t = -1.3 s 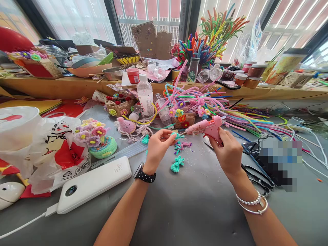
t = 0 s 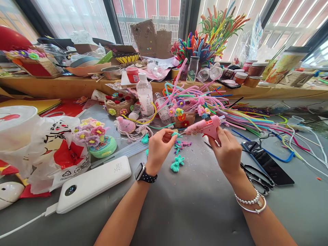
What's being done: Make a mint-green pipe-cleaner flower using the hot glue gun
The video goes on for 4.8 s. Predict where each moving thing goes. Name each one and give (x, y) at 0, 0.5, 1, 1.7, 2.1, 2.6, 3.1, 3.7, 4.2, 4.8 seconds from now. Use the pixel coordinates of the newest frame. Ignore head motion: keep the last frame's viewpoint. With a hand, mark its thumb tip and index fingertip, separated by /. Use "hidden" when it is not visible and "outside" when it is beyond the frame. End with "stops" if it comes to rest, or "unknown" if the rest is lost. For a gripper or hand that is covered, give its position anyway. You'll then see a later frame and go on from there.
pink hot glue gun: (209, 126) (210, 126) (213, 127) (216, 124) (215, 123) (214, 123) (214, 123) (216, 124) (217, 123) (219, 129)
mint-green pipe-cleaner petal: (176, 135) (177, 134) (179, 131) (175, 127) (176, 129) (177, 130) (179, 131) (179, 131) (179, 131) (181, 132)
left hand: (178, 136)/(175, 135) (178, 137)/(177, 133) (176, 131)/(175, 127) (172, 130)/(169, 128) (175, 132)/(172, 131) (177, 132)/(173, 131) (179, 134)/(175, 132) (178, 133)/(174, 131) (179, 134)/(176, 131) (178, 133)/(177, 129)
right hand: (212, 135)/(213, 126) (212, 135)/(214, 126) (209, 134)/(215, 129) (212, 133)/(222, 141) (211, 133)/(218, 138) (211, 133)/(214, 132) (212, 133)/(217, 127) (213, 134)/(218, 125) (214, 133)/(219, 125) (215, 135)/(224, 132)

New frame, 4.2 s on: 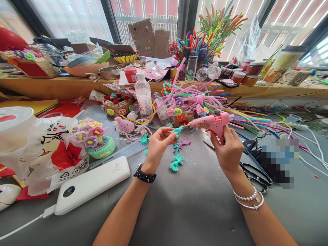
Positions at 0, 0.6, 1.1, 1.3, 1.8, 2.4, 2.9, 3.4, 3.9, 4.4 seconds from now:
pink hot glue gun: (215, 122) (217, 128) (218, 133) (217, 134) (226, 138) stops
mint-green pipe-cleaner petal: (178, 131) (180, 131) (179, 136) (179, 137) (188, 156) (195, 144) (202, 136) (201, 132) (195, 137) (195, 138)
mint-green pipe-cleaner flower: (176, 163) (176, 163) (176, 163) (176, 163) (176, 163) (177, 164) (183, 160) (190, 143) (191, 146) (192, 145)
left hand: (178, 133)/(174, 131) (176, 133)/(175, 129) (177, 133)/(176, 133) (178, 134)/(177, 133) (191, 150)/(185, 147) (183, 155)/(178, 155) (185, 154)/(179, 152) (187, 143)/(181, 136) (188, 144)/(182, 136) (189, 145)/(182, 136)
right hand: (212, 132)/(218, 124) (214, 134)/(223, 131) (214, 136)/(220, 137) (214, 137)/(220, 139) (188, 152)/(186, 149) (196, 144)/(195, 140) (204, 137)/(204, 133) (205, 134)/(203, 129) (198, 139)/(199, 133) (195, 142)/(196, 136)

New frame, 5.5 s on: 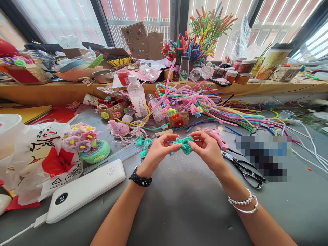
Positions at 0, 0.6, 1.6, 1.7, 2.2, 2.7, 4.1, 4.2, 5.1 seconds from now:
right hand: (188, 142)/(189, 138) (191, 139)/(188, 138) (191, 137)/(187, 138) (191, 137)/(187, 138) (191, 138)/(187, 138) (187, 148)/(186, 138) (186, 149)/(185, 144) (186, 149)/(185, 144) (188, 147)/(188, 146)

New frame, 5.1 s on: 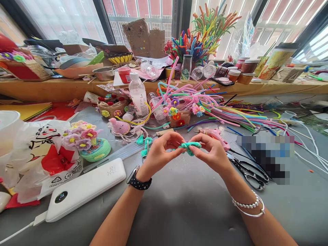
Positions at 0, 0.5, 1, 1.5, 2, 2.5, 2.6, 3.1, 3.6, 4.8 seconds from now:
mint-green pipe-cleaner flower: (190, 147) (187, 141) (188, 142) (189, 143) (191, 146) (191, 149) (191, 149) (191, 149) (188, 144) (181, 146)
left hand: (187, 150)/(183, 142) (184, 143)/(179, 137) (185, 145)/(180, 138) (187, 146)/(179, 139) (187, 148)/(180, 141) (187, 150)/(181, 143) (187, 150)/(181, 143) (188, 151)/(181, 143) (182, 139)/(178, 131) (183, 143)/(178, 134)
right hand: (190, 147)/(190, 146) (191, 143)/(189, 140) (192, 141)/(190, 140) (193, 140)/(191, 144) (195, 138)/(193, 146) (194, 138)/(196, 149) (194, 138)/(196, 148) (194, 138)/(196, 149) (194, 136)/(193, 145) (189, 141)/(184, 146)

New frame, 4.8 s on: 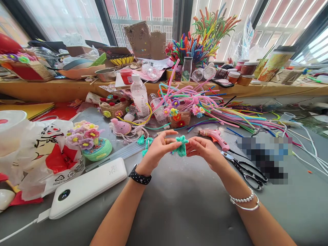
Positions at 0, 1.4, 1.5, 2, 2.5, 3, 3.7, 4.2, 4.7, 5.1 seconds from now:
mint-green pipe-cleaner flower: (181, 146) (188, 131) (189, 130) (181, 135) (180, 140) (188, 137) (185, 141) (184, 141) (182, 140) (161, 131)
left hand: (183, 143)/(178, 134) (175, 135)/(172, 130) (172, 133)/(168, 130) (185, 143)/(186, 140) (184, 145)/(186, 143) (187, 146)/(186, 139) (182, 140)/(178, 133) (181, 138)/(174, 131) (184, 140)/(177, 130) (165, 130)/(157, 124)
right hand: (189, 141)/(184, 146) (193, 138)/(193, 137) (194, 137)/(195, 136) (186, 144)/(184, 140) (190, 140)/(187, 139) (195, 136)/(195, 138) (190, 139)/(191, 140) (190, 140)/(190, 142) (189, 141)/(189, 142) (187, 141)/(187, 141)

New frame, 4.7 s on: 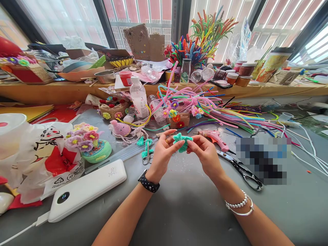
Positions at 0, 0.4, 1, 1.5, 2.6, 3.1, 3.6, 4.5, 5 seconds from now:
mint-green pipe-cleaner flower: (181, 141) (161, 132) (146, 128) (146, 129) (168, 137) (170, 140) (172, 140) (175, 142) (177, 144)
mint-green pipe-cleaner petal: (148, 142) (148, 142) (148, 142) (146, 145) (190, 142) (190, 139) (192, 135) (181, 139) (182, 140)
left hand: (184, 141)/(176, 131) (164, 132)/(156, 125) (148, 126)/(140, 120) (147, 126)/(139, 120) (169, 134)/(164, 127) (172, 136)/(166, 129) (172, 137)/(169, 131) (177, 140)/(178, 133) (179, 142)/(178, 132)
right hand: (188, 142)/(189, 143) (186, 142)/(186, 142) (157, 148)/(154, 148) (153, 149)/(152, 147) (188, 133)/(187, 134) (185, 134)/(184, 134) (187, 134)/(185, 130) (183, 137)/(180, 137) (185, 135)/(181, 136)

